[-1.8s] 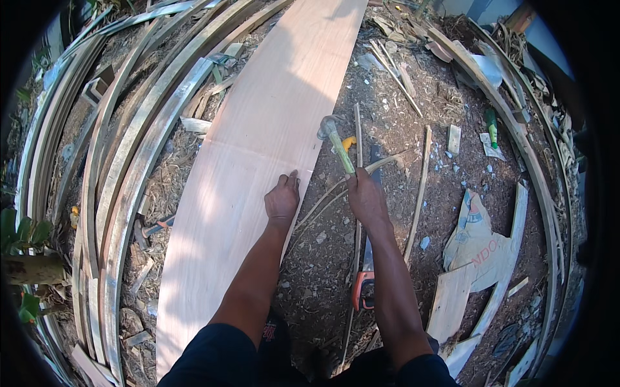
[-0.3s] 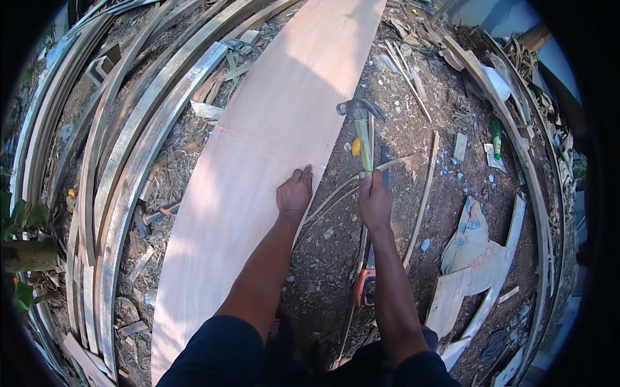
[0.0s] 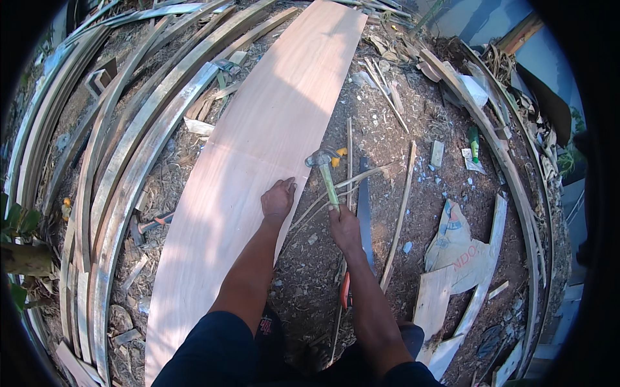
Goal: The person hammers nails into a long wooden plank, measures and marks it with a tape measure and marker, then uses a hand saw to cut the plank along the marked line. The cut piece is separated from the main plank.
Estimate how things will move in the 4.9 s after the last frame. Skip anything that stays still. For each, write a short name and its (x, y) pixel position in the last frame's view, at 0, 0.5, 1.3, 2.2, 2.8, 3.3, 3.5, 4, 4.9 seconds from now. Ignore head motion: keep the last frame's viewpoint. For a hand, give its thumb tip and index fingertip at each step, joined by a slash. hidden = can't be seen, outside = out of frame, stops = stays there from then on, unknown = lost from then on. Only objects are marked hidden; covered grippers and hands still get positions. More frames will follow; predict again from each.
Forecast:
claw hammer with yellow-green handle: (328, 182) (271, 233) (310, 232) (349, 187) (348, 132) (364, 104) (334, 145) (339, 149) (328, 146)
handful of small nails: hidden hidden (271, 258) (314, 129) (316, 133) (291, 169) (282, 191) stops
left hand: (295, 185)/(292, 180) (268, 254)/(273, 249) (271, 254)/(275, 249) (316, 132)/(315, 129) (317, 134)/(316, 131) (296, 167)/(295, 164) (289, 185)/(289, 191) stops
right hand: (330, 211)/(335, 214) (274, 274)/(278, 268) (283, 257)/(289, 254) (338, 213)/(343, 214) (351, 155)/(353, 164) (360, 144)/(362, 153) (344, 155)/(349, 163) (344, 160)/(350, 164) (330, 174)/(337, 176)

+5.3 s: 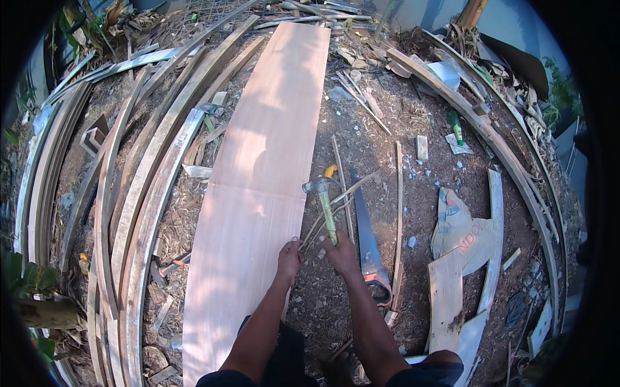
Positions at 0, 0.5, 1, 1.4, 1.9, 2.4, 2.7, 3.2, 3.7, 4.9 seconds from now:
claw hammer with yellow-green handle: (326, 209) (299, 270) (319, 268) (327, 268) (341, 275) (308, 251) (326, 240) (344, 244) (324, 251) (302, 257)
handful of small nails: (289, 237) (293, 271) (299, 309) (309, 307) (286, 240) (287, 245) (284, 244) hidden hidden hidden
left hand: (294, 237)/(303, 244) (301, 293)/(313, 300) (304, 306)/(307, 311) (316, 308)/(314, 307) (289, 241)/(288, 238) (291, 245)/(290, 242) (287, 245)/(285, 243) (230, 292)/(238, 295) (222, 318)/(221, 309) (223, 351)/(224, 347)
right hand: (324, 237)/(328, 235) (305, 303)/(308, 298) (317, 307)/(321, 300) (322, 303)/(326, 297) (333, 306)/(338, 302) (319, 279)/(325, 278) (323, 278)/(328, 274) (324, 275)/(329, 271) (320, 273)/(324, 268) (311, 279)/(316, 273)

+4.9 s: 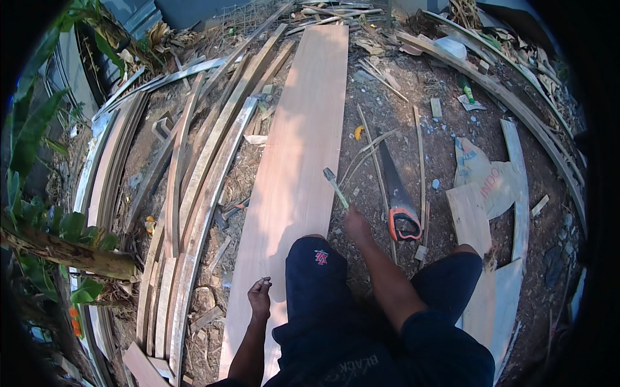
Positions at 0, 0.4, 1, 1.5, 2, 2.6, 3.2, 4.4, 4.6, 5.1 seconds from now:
claw hammer with yellow-green handle: (339, 193) (343, 195) (362, 230) (358, 251) (348, 237) (343, 241) (374, 213) (344, 245) (393, 252) (347, 257)
handful of small nails: hidden (284, 244) (319, 233) (322, 236) (321, 239) (322, 239) hidden hidden hidden hidden
left hand: (269, 282)/(270, 279) (289, 245)/(289, 242) (322, 233)/(323, 232) (322, 239)/(323, 237) (323, 240)/(323, 237) (325, 240)/(325, 238) (310, 251)/(308, 244) stops
right hand: (347, 211)/(352, 209) (354, 215)/(358, 218) (369, 251)/(368, 256) (362, 270)/(359, 273) (351, 260)/(355, 257) (352, 263)/(358, 263) (360, 254)/(362, 255) (349, 264)/(357, 265) (354, 259)/(358, 259) (354, 272)/(360, 271)

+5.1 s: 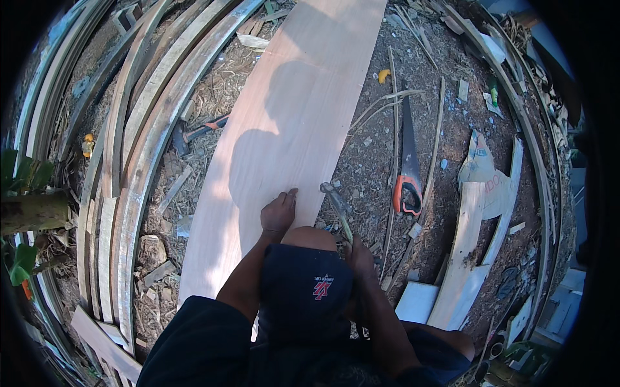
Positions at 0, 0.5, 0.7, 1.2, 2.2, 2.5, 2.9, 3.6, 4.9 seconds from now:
claw hammer with yellow-green handle: (344, 219) (340, 209) (342, 220) (342, 215) (298, 289) (309, 267) (328, 252) (323, 265) (320, 271)
handful of small nails: hidden hidden hidden hidden hidden (322, 296) (287, 249) hidden hidden
left hand: (293, 199)/(294, 190) (291, 198)/(293, 189) (292, 197)/(293, 188) (304, 204)/(300, 190) (317, 296)/(318, 281) (322, 296)/(322, 290) (292, 250)/(291, 244) (294, 245)/(292, 240) (271, 248)/(269, 241)
right hand: (350, 240)/(355, 238) (347, 239)/(352, 234) (343, 238)/(348, 236) (338, 247)/(340, 242) (318, 311)/(321, 305) (325, 288)/(329, 280) (335, 277)/(335, 269) (341, 279)/(349, 271) (329, 283)/(333, 276)

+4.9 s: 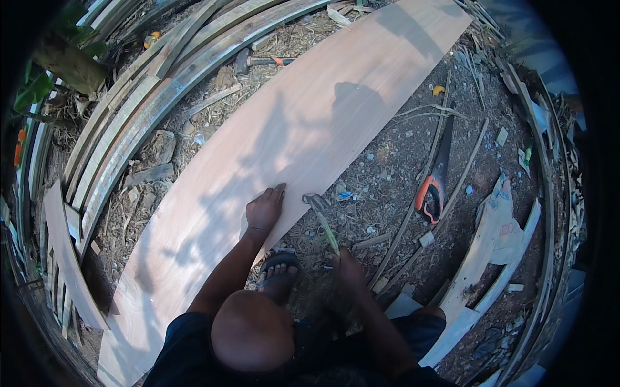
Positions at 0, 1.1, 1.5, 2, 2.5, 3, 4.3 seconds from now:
claw hammer with yellow-green handle: (326, 227) (315, 241) (331, 242) (352, 253) (350, 247) stops
left hand: (282, 192)/(283, 184) (276, 198)/(279, 189) (269, 190)/(271, 182) (293, 97)/(319, 108) (405, 267)/(409, 265) (416, 312)/(431, 283) outside/(339, 361)
right hand: (331, 246)/(336, 242) (332, 266)/(338, 255) (333, 271)/(338, 262) (396, 264)/(390, 248) (414, 271)/(397, 259) (417, 272)/(404, 259) outside

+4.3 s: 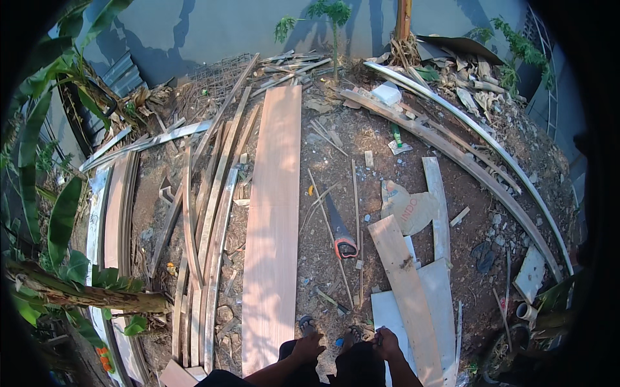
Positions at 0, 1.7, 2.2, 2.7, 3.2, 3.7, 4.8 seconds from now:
right hand: (382, 328)/(378, 333) outside outside outside outside outside outside

